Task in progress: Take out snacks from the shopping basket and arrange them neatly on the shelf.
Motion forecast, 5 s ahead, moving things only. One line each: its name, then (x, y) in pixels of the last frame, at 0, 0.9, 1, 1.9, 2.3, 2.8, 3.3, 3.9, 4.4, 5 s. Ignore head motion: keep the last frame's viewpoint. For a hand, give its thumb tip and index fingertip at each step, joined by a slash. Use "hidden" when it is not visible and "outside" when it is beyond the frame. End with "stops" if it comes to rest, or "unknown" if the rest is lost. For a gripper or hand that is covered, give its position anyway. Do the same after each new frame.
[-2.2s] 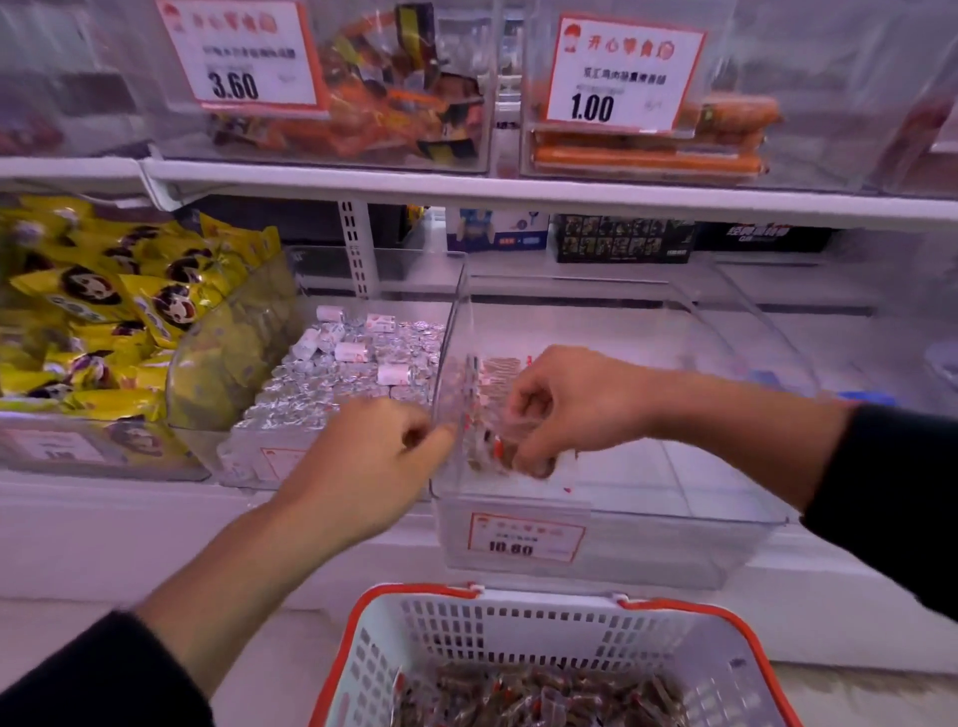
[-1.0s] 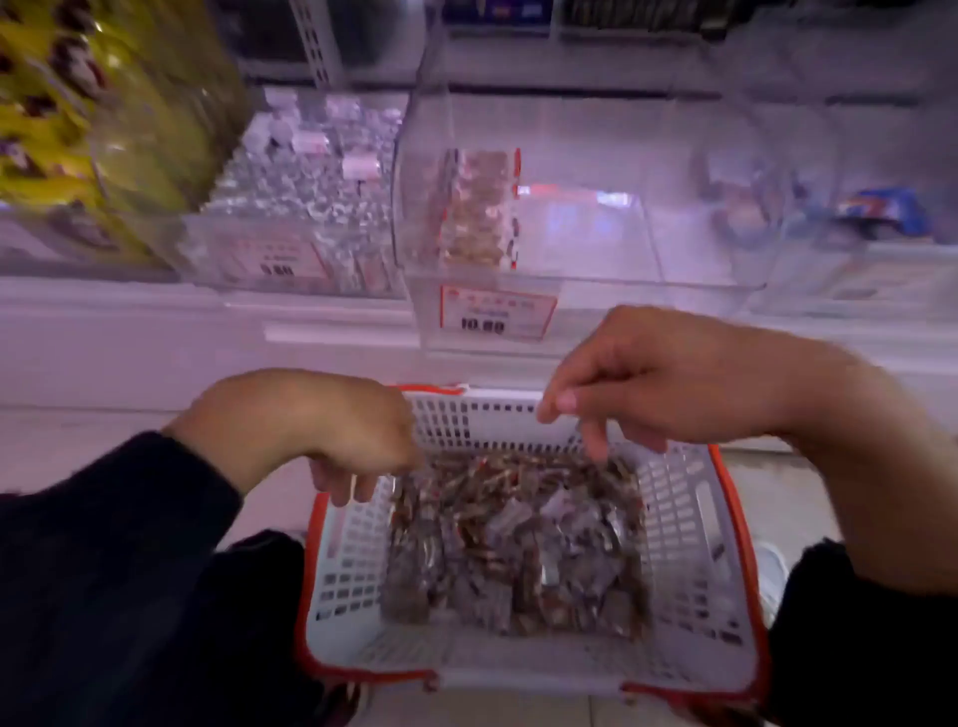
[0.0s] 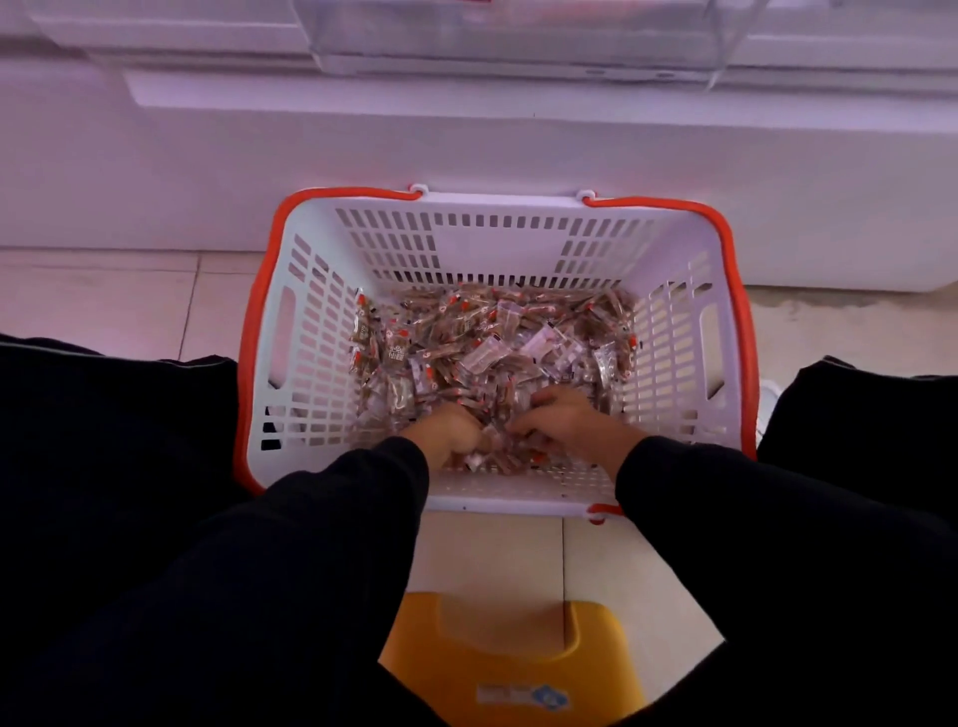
clear plastic bin with 10.80 price tag: (516, 33) (516, 33) (516, 33) (516, 33) (516, 33) (516, 33) (516, 33) (516, 33) outside outside
bunch of clear-wrapped brown snacks: (501, 435) (483, 346) (477, 326) (472, 186) (487, 212) (457, 154) (441, 105) (468, 91) outside outside
left hand: (504, 446)/(479, 442) (477, 340)/(479, 339) (461, 317)/(457, 326) (479, 151)/(446, 124) (491, 135)/(479, 150) (464, 104)/(485, 167) (489, 126)/(562, 155) (476, 213)/(518, 163) outside outside
right hand: (511, 442)/(523, 421) (557, 358)/(511, 318) (568, 346)/(513, 313) (598, 279)/(496, 203) (550, 265)/(511, 215) (535, 163)/(518, 112) (508, 156)/outside (487, 191)/(420, 35) outside outside

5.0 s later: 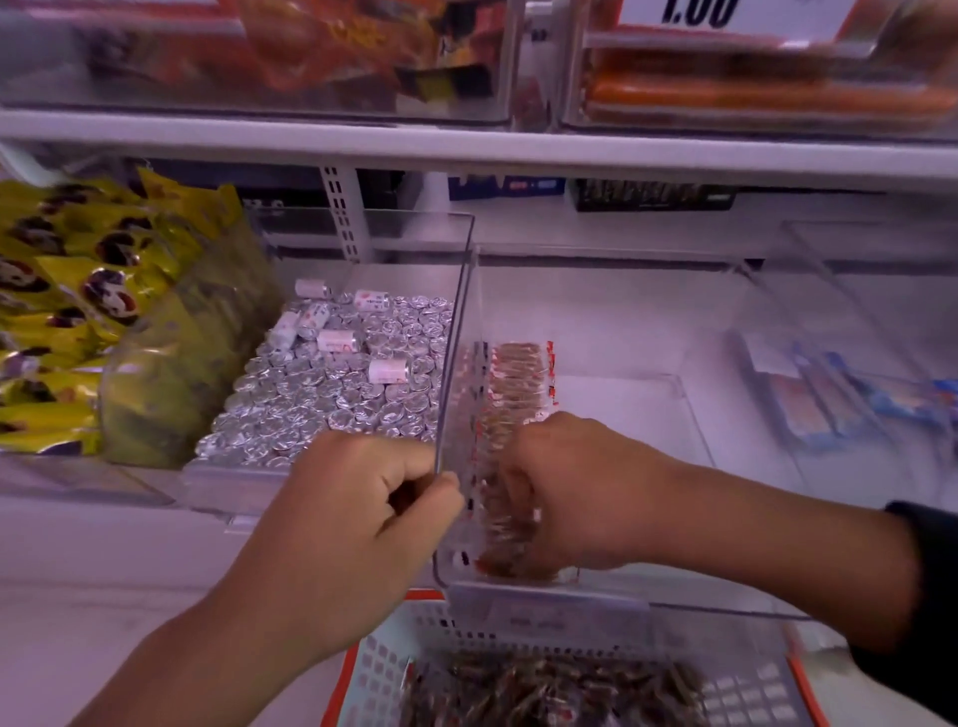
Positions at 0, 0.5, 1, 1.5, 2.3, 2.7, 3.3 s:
bunch of clear-wrapped brown snacks: (513, 540) (527, 525) stops
left hand: (458, 486)/(387, 523) (429, 681)/outside outside outside outside outside outside
right hand: (489, 560)/(536, 509) (576, 498)/(582, 510) outside outside outside outside/(658, 691) outside/(704, 712)

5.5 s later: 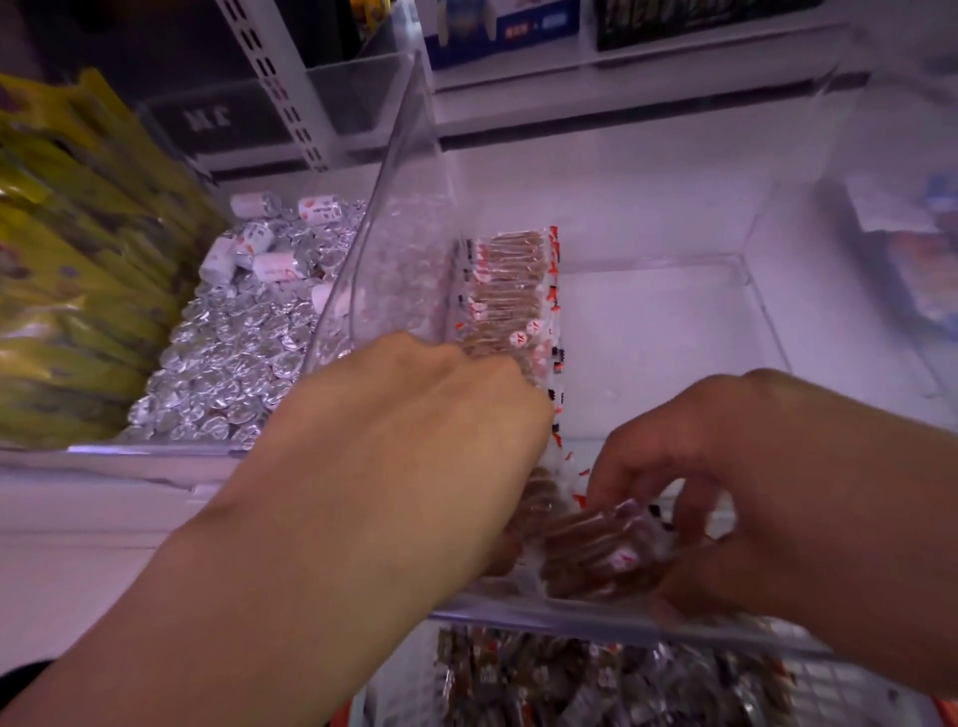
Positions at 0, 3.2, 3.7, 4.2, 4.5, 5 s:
bunch of clear-wrapped brown snacks: hidden (545, 521) (513, 502) (480, 482) stops

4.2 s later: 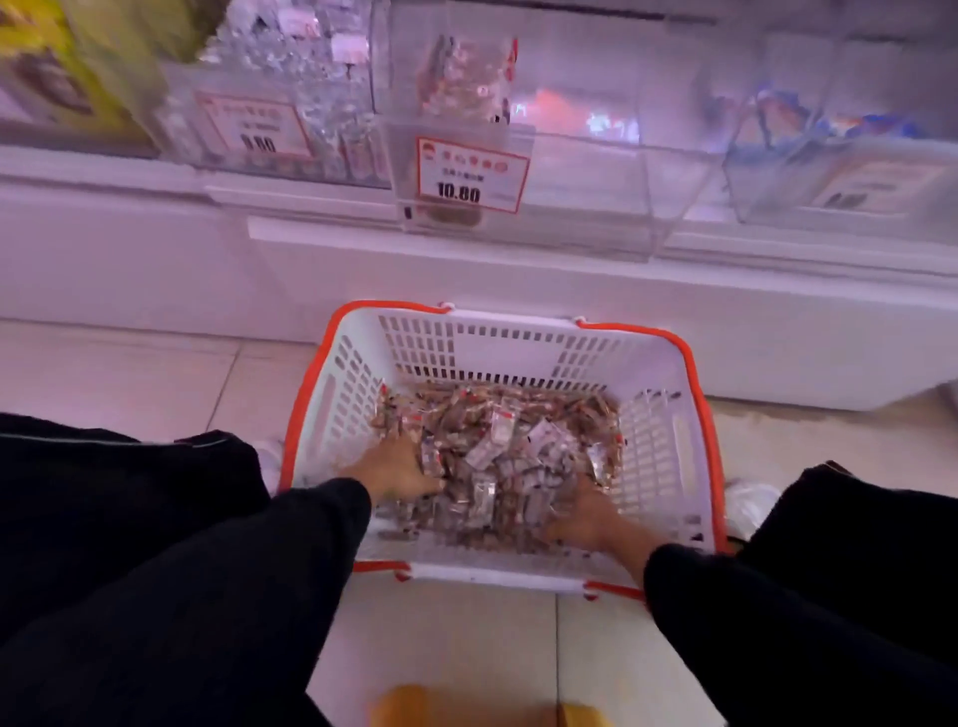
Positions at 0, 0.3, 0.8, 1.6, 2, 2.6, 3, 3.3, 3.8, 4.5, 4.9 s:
bunch of clear-wrapped brown snacks: hidden hidden (490, 511) (495, 400) (548, 234) (560, 219) (580, 230) outside (549, 63) (536, 62) (536, 60)
left hand: (450, 490)/(419, 449) (464, 464)/(416, 480) (431, 462)/(407, 461) (472, 410)/(473, 385) (548, 215)/(589, 245) (588, 236)/(601, 263) (624, 153)/(610, 243) outside (484, 148)/(483, 148) (492, 139)/(494, 138) (479, 125)/(498, 113)
right hand: (539, 541)/(563, 508) (480, 479)/(522, 482) (485, 492)/(494, 479) (548, 425)/(523, 410) (584, 261)/(584, 201) (586, 254)/(569, 114) (598, 272)/(583, 198) (629, 26)/outside (554, 85)/(568, 67) (542, 85)/(571, 63) (552, 70)/(584, 46)

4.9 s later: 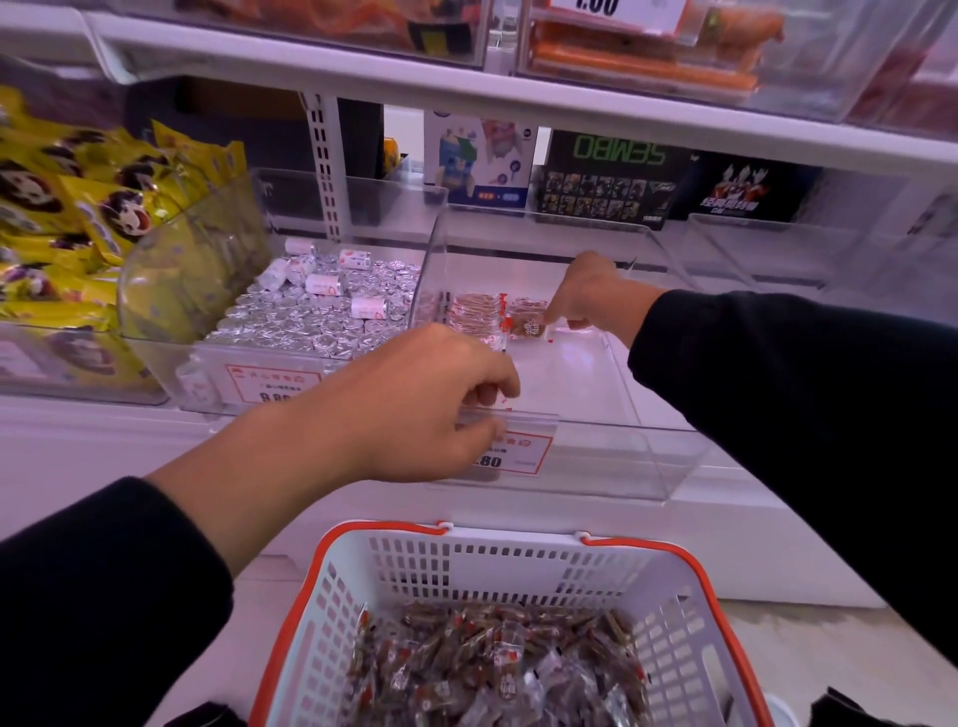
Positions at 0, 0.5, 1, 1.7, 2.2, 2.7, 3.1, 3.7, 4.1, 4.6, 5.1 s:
bunch of clear-wrapped brown snacks: hidden hidden hidden (497, 711) (508, 597) (588, 531) (596, 529) (599, 538) (568, 300) (531, 342) (530, 343)
left hand: (503, 415)/(517, 398) (459, 694)/(441, 666) outside/(436, 704) (443, 712)/(422, 675) (473, 623)/(479, 621) (582, 519)/(638, 590) (623, 499)/(655, 533) (639, 571)/(622, 501) (504, 382)/(488, 387) (499, 387)/(444, 413) (497, 390)/(477, 401)
right hand: (540, 324)/(565, 307) (508, 639)/(513, 627) outside/(490, 714) outside (561, 628)/(545, 606) (682, 561)/(627, 488) (633, 589)/(563, 419) (631, 606)/(590, 504) (561, 317)/(586, 311) (534, 355)/(561, 332) (533, 325)/(562, 310)

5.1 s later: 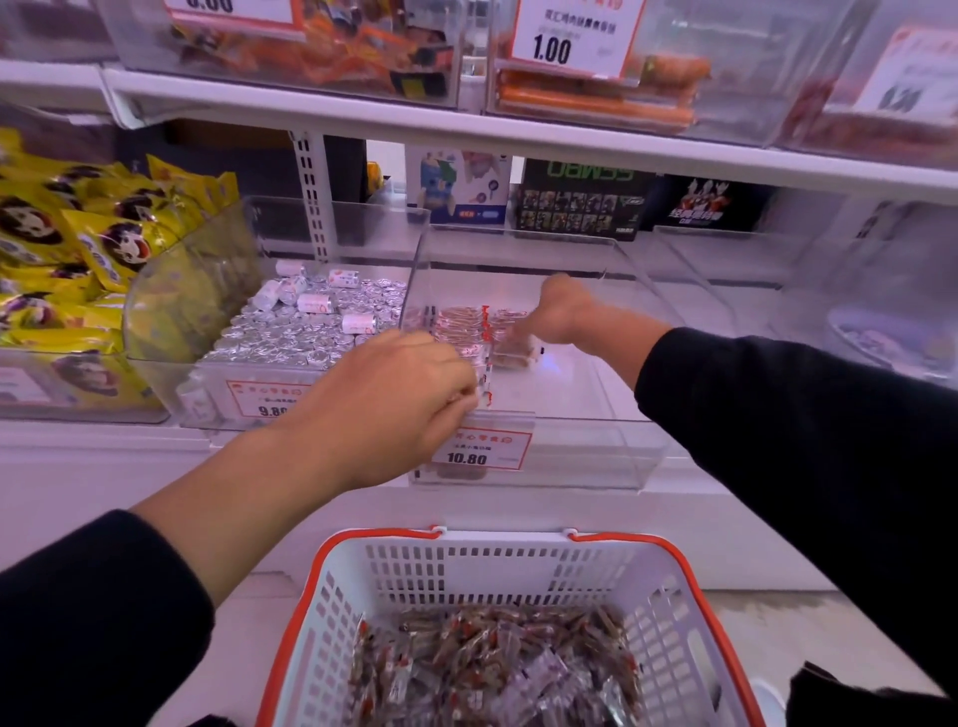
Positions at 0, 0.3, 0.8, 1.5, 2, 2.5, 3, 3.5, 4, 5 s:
bunch of clear-wrapped brown snacks: hidden hidden hidden (478, 721) (499, 714) (529, 593) (537, 545) (529, 558) (515, 594) (571, 415)
left hand: (479, 391)/(463, 403) (490, 581)/(457, 579) outside (443, 719)/outside outside (490, 577)/(512, 565) (506, 500)/(528, 507) (500, 456)/(547, 495) (456, 432)/(491, 467) (535, 349)/(559, 390)
right hand: (513, 334)/(540, 319) (561, 440)/(556, 477) outside/(537, 714) outside/(514, 718) (531, 686)/(545, 692) (578, 610)/(562, 601) (580, 477)/(555, 520) (550, 580)/(509, 515) (537, 634)/(495, 522) (540, 450)/(546, 394)

